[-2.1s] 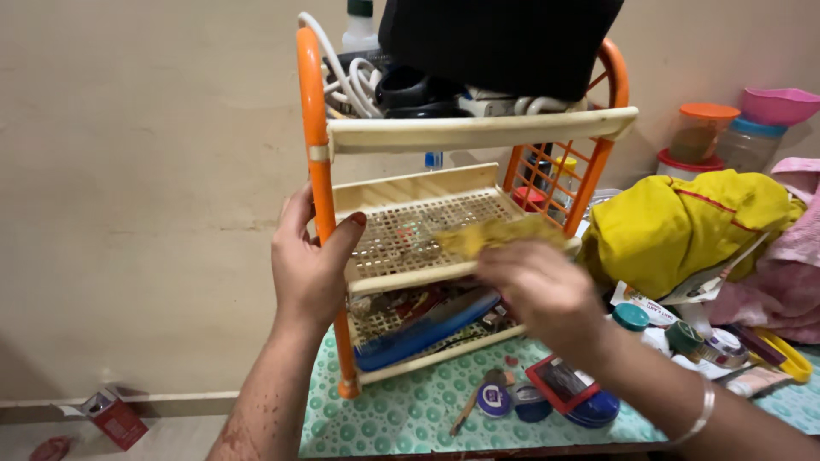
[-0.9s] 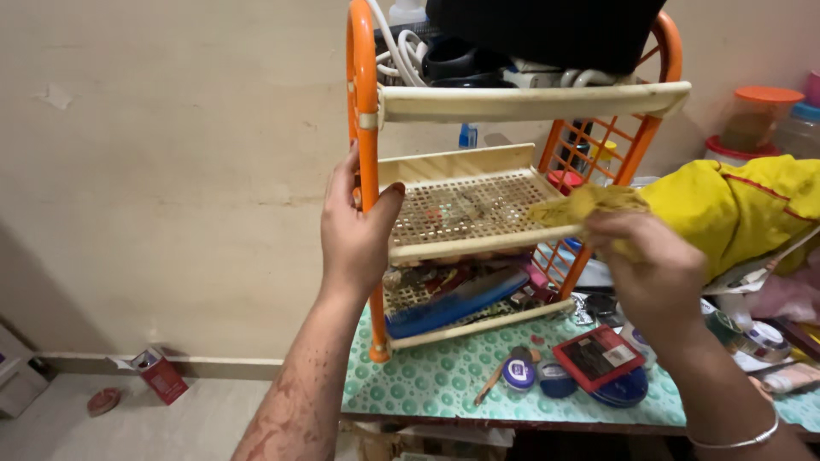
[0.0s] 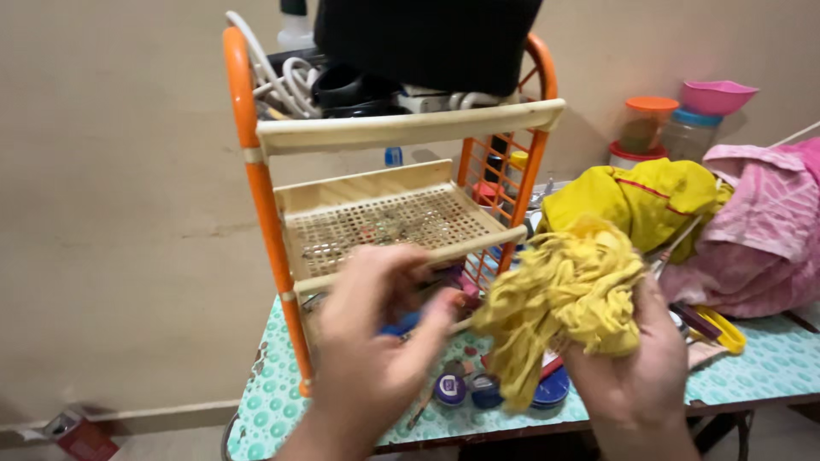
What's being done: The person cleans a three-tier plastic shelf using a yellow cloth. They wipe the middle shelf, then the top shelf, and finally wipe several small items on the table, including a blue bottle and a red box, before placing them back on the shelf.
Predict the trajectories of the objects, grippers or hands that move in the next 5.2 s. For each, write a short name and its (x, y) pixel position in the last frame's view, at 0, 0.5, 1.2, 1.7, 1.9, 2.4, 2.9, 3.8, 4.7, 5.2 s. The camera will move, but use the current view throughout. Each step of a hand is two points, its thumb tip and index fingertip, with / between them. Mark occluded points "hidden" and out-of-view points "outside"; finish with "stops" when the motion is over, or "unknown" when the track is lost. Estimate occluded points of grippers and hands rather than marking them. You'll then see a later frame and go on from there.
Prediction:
yellow cleaning cloth: (570, 295) (484, 291) (439, 191) (388, 210) (451, 206) (472, 217) (456, 221) (349, 246) (427, 222) (423, 204)
orange and cream three-tier plastic shelf: (395, 228) (395, 228) (394, 222) (386, 224) (389, 225) (384, 222) stops
left hand: (446, 303)/(420, 262) (474, 285)/(472, 275) (398, 284)/(379, 267) (376, 281)/(375, 275) (378, 275)/(376, 272) (382, 273)/(379, 268) (377, 274)/(375, 273) (374, 269)/(369, 240) (373, 274)/(372, 262) (374, 275)/(374, 261)
right hand: (648, 272)/(600, 236) (581, 284)/(595, 260) (473, 184)/(450, 166) (393, 210)/(405, 219) (447, 202)/(436, 199) (476, 208)/(456, 208) (476, 222)/(452, 218) (396, 259)/(379, 248) (424, 230)/(423, 217) (432, 203)/(435, 206)

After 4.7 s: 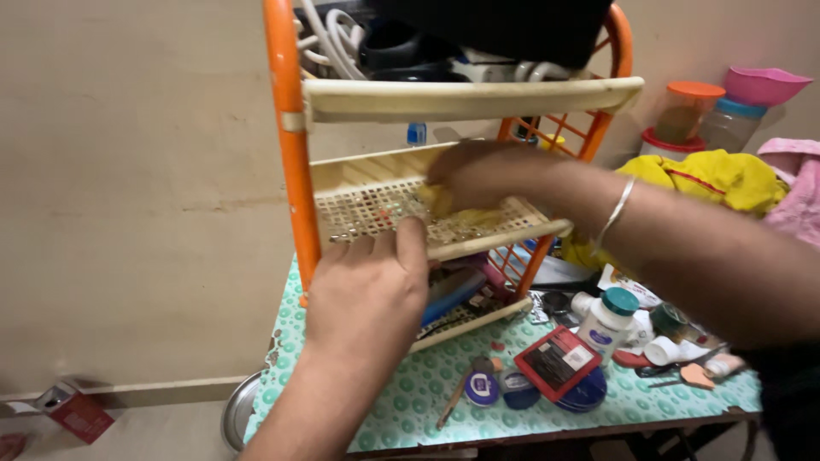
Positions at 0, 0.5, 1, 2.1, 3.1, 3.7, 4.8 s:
yellow cleaning cloth: (448, 205) (444, 185) (458, 175) (415, 216) (389, 213) (348, 213) (405, 233)
left hand: (402, 264)/(403, 251) (403, 266)/(404, 249) (406, 268)/(407, 252) (413, 264)/(409, 256) (414, 262)/(411, 250) (432, 270)/(414, 264) (415, 260)/(392, 235)
right hand: (447, 214)/(443, 198) (455, 184)/(456, 188) (481, 184)/(478, 183) (437, 232)/(416, 212) (415, 217)/(395, 208) (359, 219)/(336, 190) (407, 256)/(386, 235)

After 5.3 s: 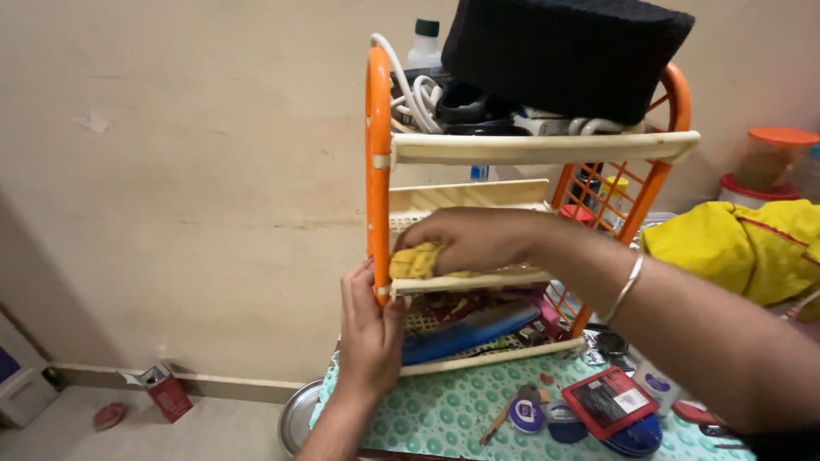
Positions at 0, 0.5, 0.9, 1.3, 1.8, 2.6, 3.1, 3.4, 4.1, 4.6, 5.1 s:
yellow cleaning cloth: (418, 261) (471, 255) (483, 273) (599, 256) (583, 303) (411, 332) (709, 228) (639, 235) (761, 383) (769, 381) (759, 374)
orange and cream three-tier plastic shelf: (493, 239) (488, 237) (486, 236) (488, 236) (486, 239) (485, 243) (482, 239) (482, 241) (471, 233) stops
left hand: (400, 293)/(381, 259) (395, 293)/(381, 272) (394, 300)/(382, 279) (399, 298)/(386, 280) (402, 302)/(382, 271) (412, 314)/(385, 276) (388, 308)/(378, 276) (395, 307)/(383, 277) (397, 310)/(381, 275) (394, 310)/(375, 274) (402, 309)/(376, 272)
right hand: (434, 273)/(400, 262) (500, 272)/(466, 239) (501, 275)/(487, 260) (627, 277)/(609, 254) (597, 311)/(602, 274) (420, 370)/(418, 323) (730, 223)/(743, 206) (656, 247)/(667, 214) (748, 376)/(786, 374) (779, 391)/(811, 407) (775, 387)/(802, 391)

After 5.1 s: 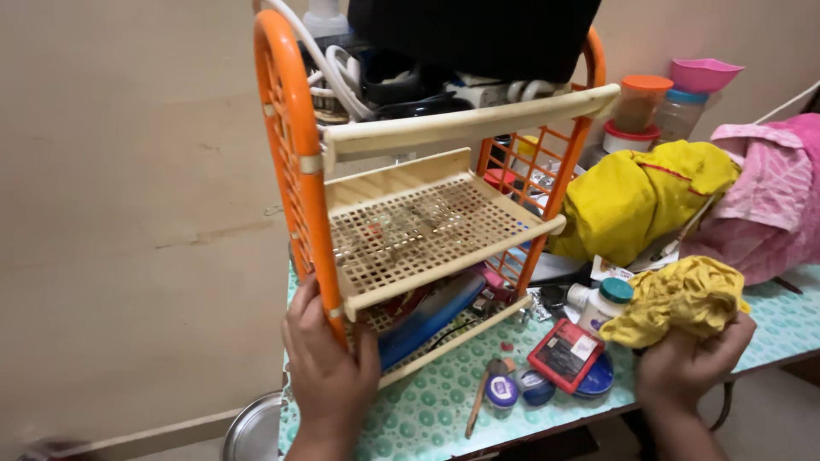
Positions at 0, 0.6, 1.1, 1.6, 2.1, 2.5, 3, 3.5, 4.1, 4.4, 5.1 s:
yellow cleaning cloth: (679, 301) (680, 294) (665, 314) (646, 280) (700, 277) (751, 304) outside (800, 250) (699, 172) (685, 147) (702, 193)
orange and cream three-tier plastic shelf: (420, 224) (485, 221) (484, 239) (444, 189) (469, 160) stops
white bottle with teal cap: (605, 309) (605, 309) (605, 309) (605, 309) (605, 309) (605, 309) (595, 306) (607, 284) (627, 250) (663, 254) (588, 344)
left hand: (362, 321)/(326, 288) (355, 317)/(298, 297) (374, 326)/(338, 302) (346, 312)/(311, 294) (374, 347)/(320, 329) (569, 374)/(535, 365) (627, 289)/(606, 246) (623, 262)/(629, 239) (680, 105)/(630, 127) (796, 115)/(711, 122) (721, 219)/(656, 134)
right hand: (693, 309)/(710, 307) (686, 298)/(704, 284) (668, 315)/(688, 297) (652, 280)/(677, 268) (721, 265)/(721, 254) (791, 269)/(758, 261) outside outside/(785, 220) (725, 158)/(680, 133) (723, 114)/(660, 136) (715, 194)/(653, 148)

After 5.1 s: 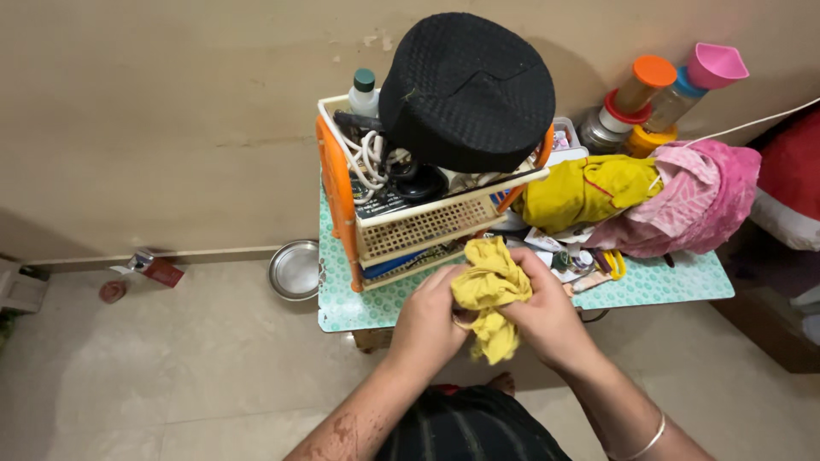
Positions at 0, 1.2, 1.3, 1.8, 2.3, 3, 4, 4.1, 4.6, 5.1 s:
yellow cleaning cloth: (492, 292) (477, 317) (476, 320) (516, 359) (546, 317) (561, 323) (579, 288) (576, 287) (574, 292) (575, 294)
white bottle with teal cap: (464, 311) (454, 287) (448, 291) (488, 296) (510, 293) (450, 215) hidden hidden hidden hidden
left hand: (480, 312)/(476, 272) (477, 302)/(468, 286) (481, 301)/(462, 289) (503, 300)/(483, 299) (505, 303)/(483, 277) (449, 222)/(436, 210) (429, 187)/(419, 186) (429, 187)/(419, 186) (420, 185)/(411, 184) (416, 184)/(409, 184)
right hand: (493, 296)/(490, 261) (463, 335)/(479, 277) (462, 330)/(478, 286) (489, 358)/(480, 311) (548, 274)/(503, 278) (576, 296)/(552, 295) (584, 266)/(567, 267) (580, 266)/(562, 268) (578, 271)/(561, 273) (580, 275)/(563, 277)

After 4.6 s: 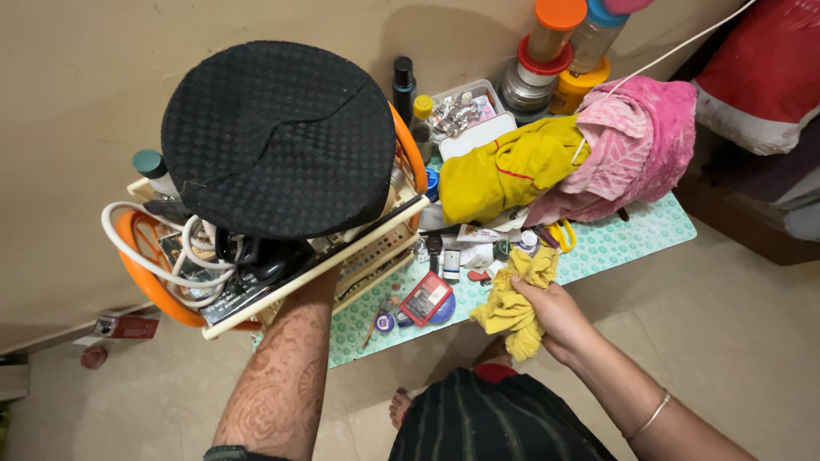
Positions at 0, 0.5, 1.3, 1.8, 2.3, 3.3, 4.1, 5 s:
yellow cleaning cloth: (516, 302) (518, 303) (524, 296) (523, 297) (547, 299) (589, 268) (501, 311) (439, 389)
blue bottle: (430, 186) (430, 186) (430, 186) (430, 186) (430, 186) (444, 171) (458, 312) (412, 394)
left hand: (339, 204)/(333, 203) (335, 204)/(331, 204) (334, 212)/(331, 211) (385, 269)/(379, 254) (450, 206)/(438, 184) (442, 171)/(429, 155) (487, 333)/(428, 275) (430, 421)/(390, 358)
right hand: (516, 278)/(502, 280) (519, 281)/(505, 284) (526, 274)/(513, 275) (522, 274)/(509, 272) (549, 274)/(532, 276) (593, 243)/(578, 243) (530, 290)/(474, 282) (411, 404)/(403, 352)

